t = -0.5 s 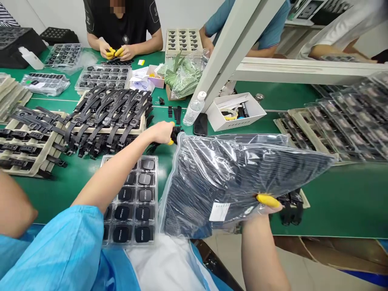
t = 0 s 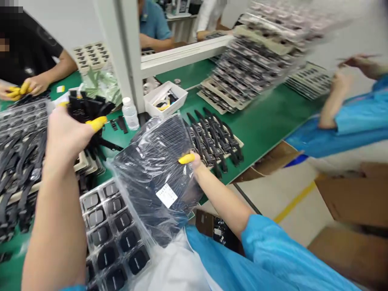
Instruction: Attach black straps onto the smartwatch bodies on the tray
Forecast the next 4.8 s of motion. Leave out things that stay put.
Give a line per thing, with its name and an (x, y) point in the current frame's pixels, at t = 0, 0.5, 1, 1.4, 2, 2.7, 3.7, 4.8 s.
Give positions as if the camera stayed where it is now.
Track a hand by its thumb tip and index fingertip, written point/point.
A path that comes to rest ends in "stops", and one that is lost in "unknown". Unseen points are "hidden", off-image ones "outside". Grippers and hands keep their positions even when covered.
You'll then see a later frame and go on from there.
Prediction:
clear plastic bag of black straps: (159, 174) (161, 177) (166, 183) stops
bunch of loose black straps: (90, 113) (92, 129) (148, 167) (152, 168) (162, 167) stops
left hand: (109, 121)/(90, 106) (122, 122)/(111, 114) (163, 154)/(155, 134) (169, 157)/(166, 139) (164, 182)/(156, 157) (93, 268)/(68, 258) (76, 261)/(63, 247) (104, 192)/(106, 187)
right hand: (173, 151)/(169, 150) (168, 146)/(167, 145) (177, 154)/(176, 144) (181, 153)/(179, 146) (179, 167)/(180, 144) (155, 205)/(150, 185) (134, 224)/(123, 205) (106, 185)/(115, 197)

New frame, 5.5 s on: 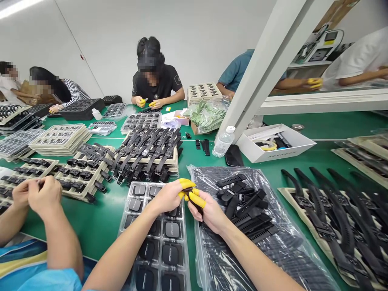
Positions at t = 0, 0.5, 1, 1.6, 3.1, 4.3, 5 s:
black smartwatch body: (186, 192) (188, 189) (186, 194) (159, 172) (190, 191) (173, 191) (174, 191)
black perforated strap: (195, 203) (200, 199) (196, 199) (173, 186) (196, 206) (161, 183) (155, 180)
black buckle strap: hidden hidden hidden (193, 209) (199, 197) (186, 197) (189, 199)
left hand: (182, 192)/(197, 187) (187, 195)/(194, 183) (187, 196)/(194, 189) (164, 171)/(158, 169) (188, 195)/(199, 185) (158, 183)/(163, 186) (156, 191)/(153, 191)
right hand: (190, 194)/(190, 200) (194, 188)/(195, 192) (193, 189)/(195, 191) (185, 196)/(185, 209) (194, 192)/(196, 197) (193, 199)/(190, 197) (235, 173)/(248, 175)

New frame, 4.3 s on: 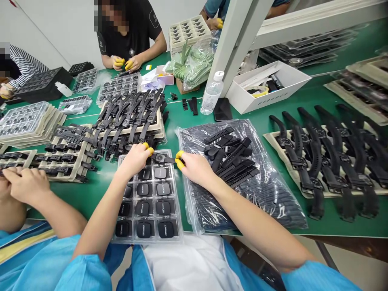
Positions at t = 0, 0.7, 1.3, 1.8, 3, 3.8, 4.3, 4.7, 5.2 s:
black smartwatch body: hidden hidden (143, 153) (163, 160) (165, 158) (156, 151) (165, 156) stops
black perforated strap: hidden hidden (223, 117) (171, 173) (174, 165) (165, 168) (168, 172) (168, 174) (165, 169)
left hand: (145, 154)/(151, 155) (143, 161)/(141, 162) (148, 154)/(146, 149) (162, 161)/(173, 150) (163, 163)/(170, 152) (162, 153)/(163, 143) (164, 159)/(172, 150) (163, 161)/(175, 150) (165, 164)/(174, 149)
right hand: (179, 161)/(177, 160) (219, 127)/(233, 127) (223, 105)/(218, 111) (164, 163)/(168, 167) (168, 158)/(171, 162) (169, 158)/(170, 160) (168, 159)/(173, 162) (167, 162)/(171, 165) (170, 158)/(174, 162)

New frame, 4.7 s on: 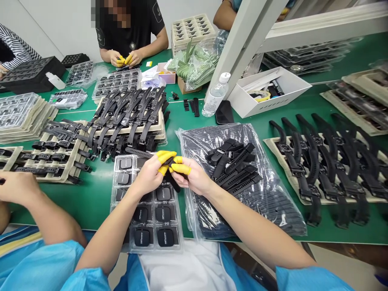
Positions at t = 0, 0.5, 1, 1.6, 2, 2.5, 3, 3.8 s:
black smartwatch body: (168, 162) (169, 162) (168, 163) (143, 163) stops
black perforated strap: (173, 181) (171, 176) (172, 182) (128, 163) (128, 160) (123, 158) (123, 158) hidden
black buckle strap: (179, 170) (179, 169) (178, 170) (160, 166) stops
black perforated strap: hidden hidden hidden hidden hidden hidden (227, 145) (181, 176)
left hand: (165, 164)/(178, 153) (167, 168)/(178, 153) (168, 169)/(177, 156) (130, 159)/(136, 158) (129, 158)/(133, 157) (121, 169)/(122, 164) (126, 168)/(126, 167) (136, 163)/(136, 156)
right hand: (170, 166)/(174, 169) (173, 163)/(177, 166) (170, 164)/(175, 168) (167, 165)/(166, 168) (162, 168)/(161, 167) (224, 133)/(235, 125) (227, 129)/(236, 128) (173, 162)/(171, 166)

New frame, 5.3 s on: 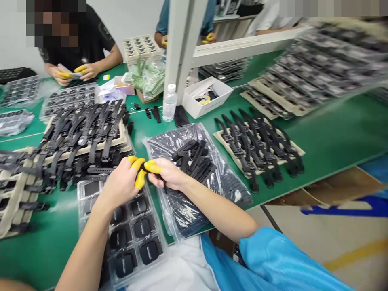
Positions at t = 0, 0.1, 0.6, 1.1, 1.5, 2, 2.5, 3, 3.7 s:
black smartwatch body: (141, 167) (140, 168) (127, 165) (126, 161) (142, 165) (144, 166) (146, 168) (118, 177) (92, 187)
black perforated strap: (153, 175) (155, 172) (145, 163) (143, 180) (148, 183) (148, 183) (147, 189) (104, 179) (74, 187)
black buckle strap: hidden hidden hidden (149, 163) (153, 172) (155, 172) (155, 171) (134, 176) (111, 187)
left hand: (141, 173)/(146, 161) (140, 173)/(145, 163) (141, 167)/(137, 160) (132, 161)/(130, 150) (137, 170)/(148, 157) (142, 172)/(150, 157) (143, 174)/(150, 161) (97, 179)/(104, 173) (80, 185)/(79, 187)
right hand: (144, 164)/(149, 173) (144, 163)/(149, 173) (149, 163)/(147, 168) (145, 166)/(147, 165) (145, 170)/(148, 171) (147, 167)/(152, 169) (146, 170)/(151, 171) (144, 174)/(144, 172) (185, 145)/(190, 142)

